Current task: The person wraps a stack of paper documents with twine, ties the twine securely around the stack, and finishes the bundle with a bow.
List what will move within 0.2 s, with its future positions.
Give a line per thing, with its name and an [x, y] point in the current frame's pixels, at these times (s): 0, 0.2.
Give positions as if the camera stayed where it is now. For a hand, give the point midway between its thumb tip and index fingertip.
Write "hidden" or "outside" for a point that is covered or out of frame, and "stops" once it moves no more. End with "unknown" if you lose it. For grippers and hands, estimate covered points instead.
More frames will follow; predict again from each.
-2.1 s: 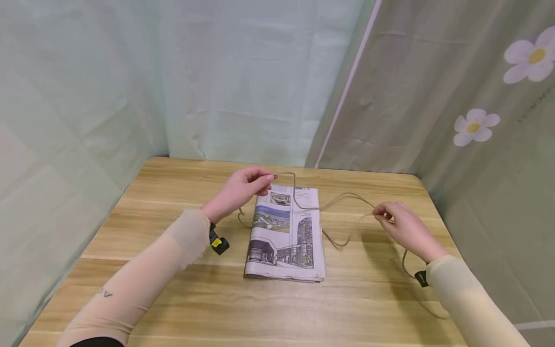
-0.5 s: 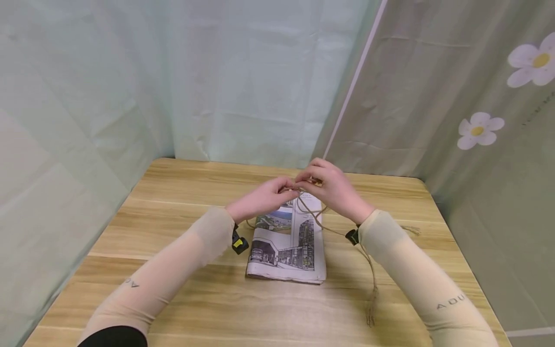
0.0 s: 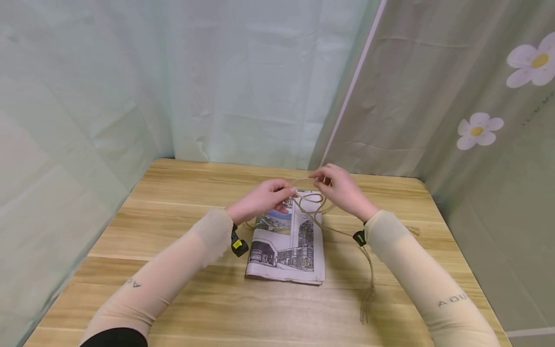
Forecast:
right hand: [303, 180] [317, 181]

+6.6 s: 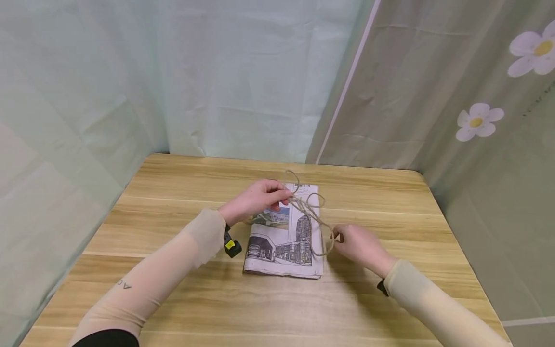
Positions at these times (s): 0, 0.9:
right hand: [323, 239] [301, 195]

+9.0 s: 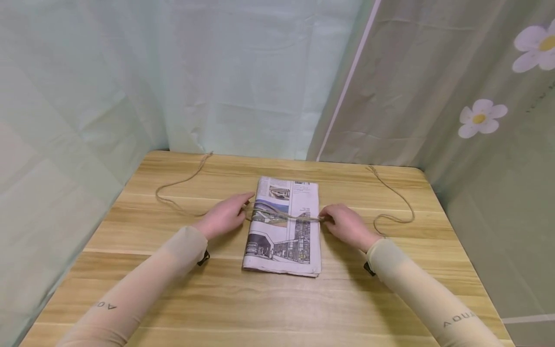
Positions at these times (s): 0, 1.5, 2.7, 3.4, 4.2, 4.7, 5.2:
left hand: [240, 202] [231, 215] [241, 215] [241, 222] [263, 267] [255, 255] [245, 231]
right hand: [314, 221] [328, 223] [307, 222] [312, 214] [286, 194] [300, 198] [318, 211]

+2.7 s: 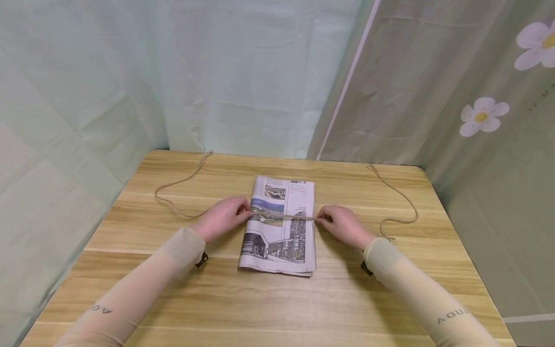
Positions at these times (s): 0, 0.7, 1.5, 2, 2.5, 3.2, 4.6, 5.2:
left hand: [241, 214] [241, 221] [263, 267] [255, 255] [245, 230] [230, 231] [228, 215] [230, 207]
right hand: [307, 221] [312, 213] [286, 194] [300, 198] [318, 210] [319, 220] [321, 218] [322, 208]

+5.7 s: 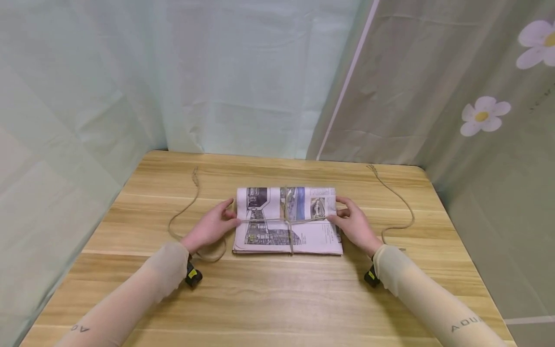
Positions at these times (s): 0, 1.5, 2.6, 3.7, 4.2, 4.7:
length of brown twine: [288, 222] [288, 208] [286, 225] stops
left hand: [227, 209] [230, 204] [233, 227] [260, 247] [261, 248] [256, 242]
right hand: [322, 207] [335, 211] [319, 233] [291, 251] stops

